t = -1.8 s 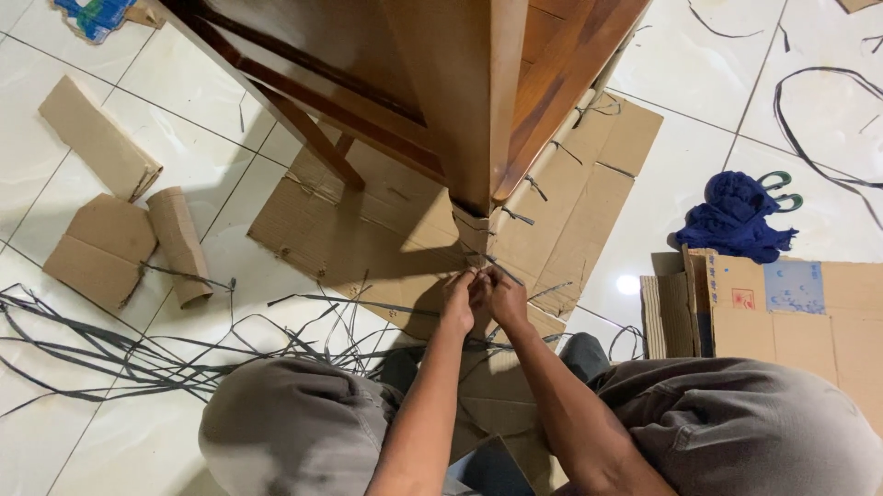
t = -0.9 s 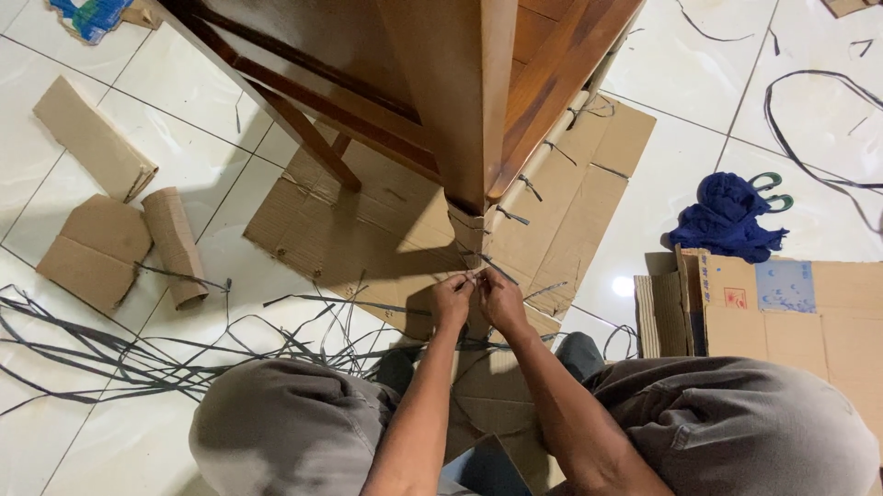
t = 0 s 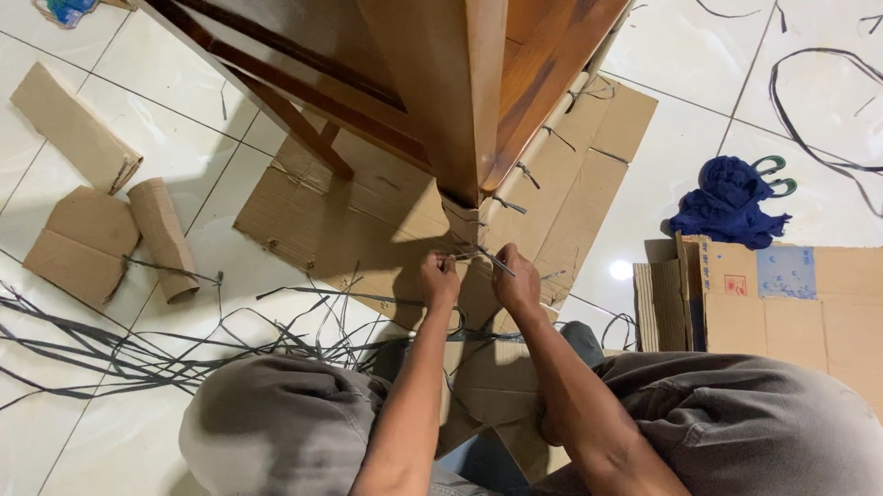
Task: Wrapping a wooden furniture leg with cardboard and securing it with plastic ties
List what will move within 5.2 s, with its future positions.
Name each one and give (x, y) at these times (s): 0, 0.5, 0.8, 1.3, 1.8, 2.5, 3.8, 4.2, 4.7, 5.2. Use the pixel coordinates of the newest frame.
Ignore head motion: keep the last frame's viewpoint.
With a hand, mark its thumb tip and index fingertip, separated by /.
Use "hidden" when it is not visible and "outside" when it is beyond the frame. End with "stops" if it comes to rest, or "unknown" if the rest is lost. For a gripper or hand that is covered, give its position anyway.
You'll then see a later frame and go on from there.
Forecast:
left hand: (449, 257)/(449, 261) (450, 256)/(445, 256) (465, 263)/(459, 263) (479, 269)/(476, 269) (473, 274)/(476, 275) (468, 277)/(467, 274) (471, 256)/(469, 261) stops
right hand: (497, 262)/(502, 262) (500, 254)/(507, 257) (500, 265)/(506, 264) (478, 285)/(478, 285) (476, 261)/(480, 261) (480, 264)/(477, 258) (479, 261)/(480, 261) (481, 259)/(485, 255) (476, 264)/(487, 251) (474, 267)/(478, 261)

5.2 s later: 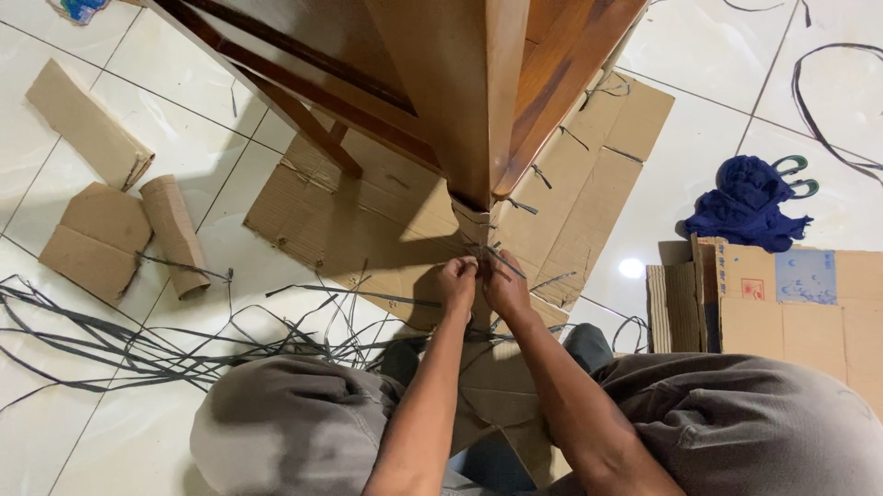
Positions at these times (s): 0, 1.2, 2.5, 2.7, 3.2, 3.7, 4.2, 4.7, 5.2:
wooden chair: (439, 72) (439, 72) (398, 21) (391, 16) outside outside outside outside outside
short black plastic tie: (481, 260) (473, 254) (447, 272) (447, 272) (447, 272) hidden hidden hidden hidden
left hand: (474, 261)/(475, 260) (457, 256)/(460, 261) (276, 78)/(281, 81) (225, 58)/(224, 53) (237, 44)/(205, 27) (256, 6)/outside (239, 2)/outside (357, 70)/(338, 91) (454, 124)/(407, 130)
right hand: (480, 269)/(483, 263) (488, 266)/(491, 268) (463, 162)/(502, 105) (453, 120)/(469, 71) (478, 83)/(493, 44) outside outside outside (523, 64)/(578, 41)

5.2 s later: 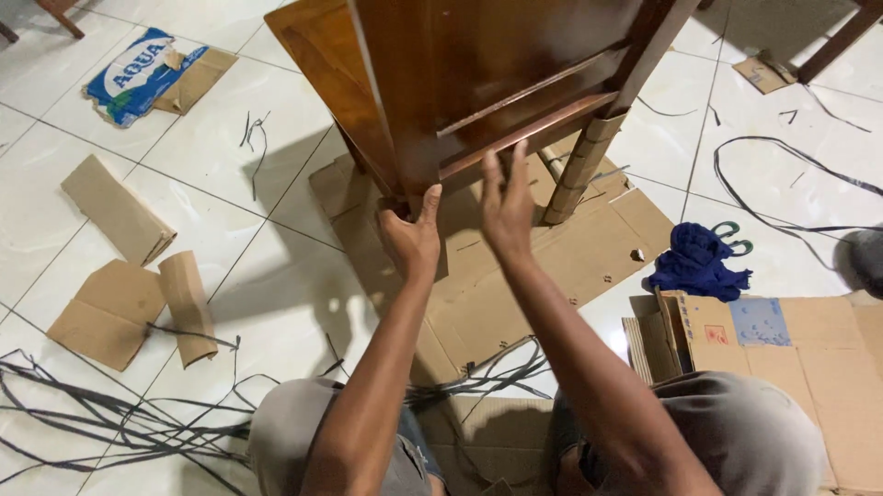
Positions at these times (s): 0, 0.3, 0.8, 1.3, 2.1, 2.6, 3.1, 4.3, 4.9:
wooden chair: (476, 90) (462, 85) (476, 112) (459, 167) stops
black plastic tie strand: hidden hidden (553, 323) (554, 308) (545, 298) (478, 320) (466, 308) (344, 345) (360, 299)
left hand: (439, 193)/(400, 200) (470, 198)/(438, 205) (533, 253)/(522, 245) (539, 271)/(541, 265) (535, 307)/(535, 304) (449, 281)/(453, 285) (387, 306)/(387, 305) (187, 393)/(190, 393) (205, 432)/(182, 432)
right hand: (490, 149)/(526, 135) (512, 148)/(549, 131) (574, 157)/(608, 129) (564, 253)/(566, 252) (551, 311)/(553, 294) (506, 332)/(509, 339) (494, 279)/(491, 273) (347, 284)/(345, 273) (407, 360)/(411, 358)

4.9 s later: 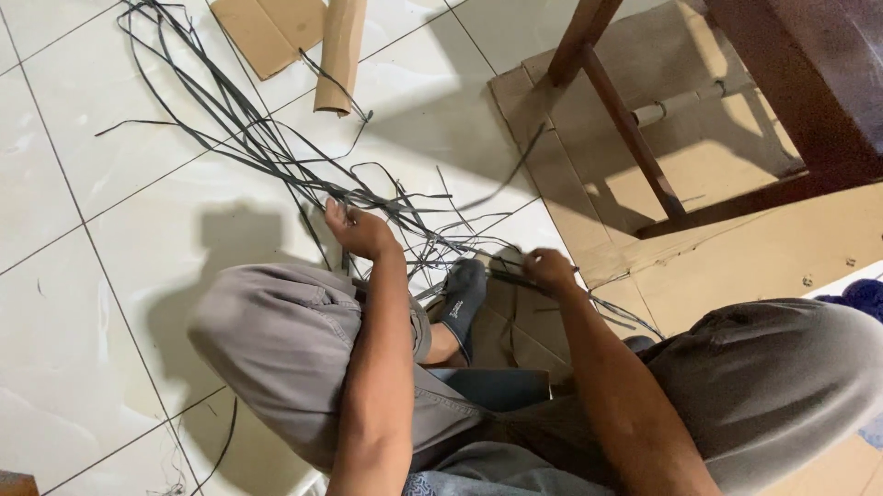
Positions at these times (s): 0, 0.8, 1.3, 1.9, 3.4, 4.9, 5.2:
small corrugated cardboard piece: (776, 389) (776, 389) (776, 389) (776, 389) (758, 426) (877, 306) (800, 243)
black plastic tie strand: (517, 276) (537, 291) (558, 297) (545, 273) (704, 364) hidden (872, 261)
left hand: (350, 209)/(333, 197) (511, 205)/(511, 193) (559, 244)/(561, 235) (543, 251)/(542, 250) (702, 363)/(702, 358) (829, 289)/(842, 284) (750, 213)/(741, 211)
right hand: (524, 259)/(525, 260) (537, 292)/(539, 293) (569, 297)/(569, 293) (544, 272)/(542, 274) (701, 436)/(712, 446) (787, 316)/(783, 310) (775, 270)/(789, 261)

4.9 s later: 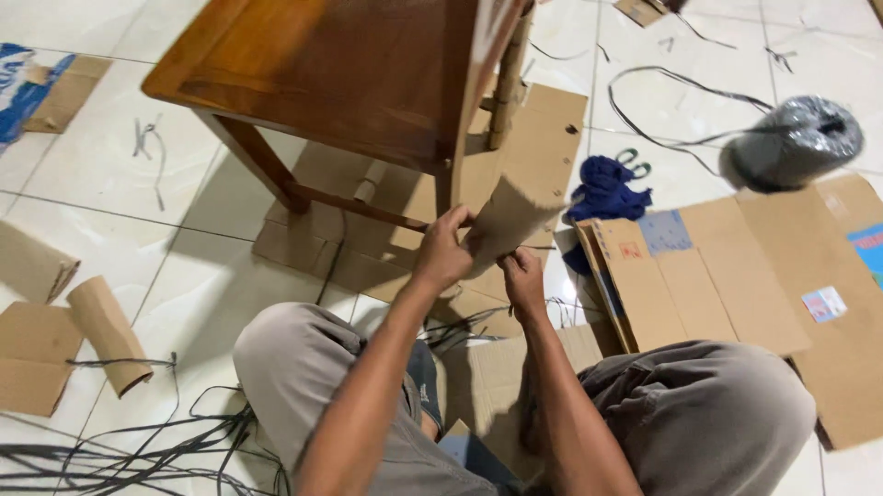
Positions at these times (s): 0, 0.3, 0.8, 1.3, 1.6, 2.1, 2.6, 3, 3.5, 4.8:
small corrugated cardboard piece: (504, 225) (441, 219) (429, 198) (435, 181) (427, 177) (427, 184) (432, 188) stops
black plastic tie strand: hidden (492, 196) (497, 263) (502, 233) (466, 184) (478, 172) (460, 188) (481, 241) (431, 207) (410, 183)
left hand: (485, 232)/(486, 224) (429, 218)/(430, 217) (426, 218)/(430, 225) (463, 205)/(455, 211) (459, 192)/(450, 199) (456, 196)/(450, 196) (458, 204)/(451, 195) (461, 216)/(431, 187) (437, 237)/(432, 230) (416, 182)/(420, 181)
right hand: (502, 255)/(498, 253) (462, 242)/(465, 230) (453, 224)/(462, 213) (464, 188)/(468, 185) (468, 188)/(470, 191) (474, 169)/(469, 177) (454, 197)/(454, 193) (424, 204)/(442, 183) stops

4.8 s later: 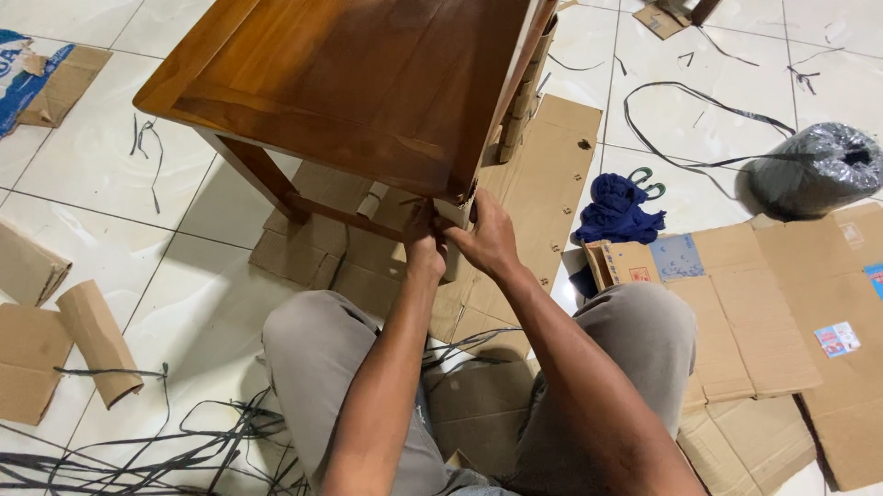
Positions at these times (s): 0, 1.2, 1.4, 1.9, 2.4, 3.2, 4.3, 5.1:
black plastic tie strand: (425, 204) (440, 238) (448, 240) (448, 247) (452, 246) (453, 247) (457, 226) (453, 234)
left hand: (430, 201)/(434, 200) (441, 238)/(440, 241) (445, 237)/(444, 241) (449, 238)/(450, 240) (450, 244)/(450, 245) (449, 258)/(454, 253) (443, 232)/(448, 252) (450, 242)/(453, 243)
right hand: (444, 232)/(464, 211) (458, 232)/(475, 214) (470, 237)/(468, 233) (458, 258)/(453, 252) (452, 281)/(445, 271) (452, 238)/(454, 243) (473, 242)/(465, 234) (465, 250)/(453, 238)

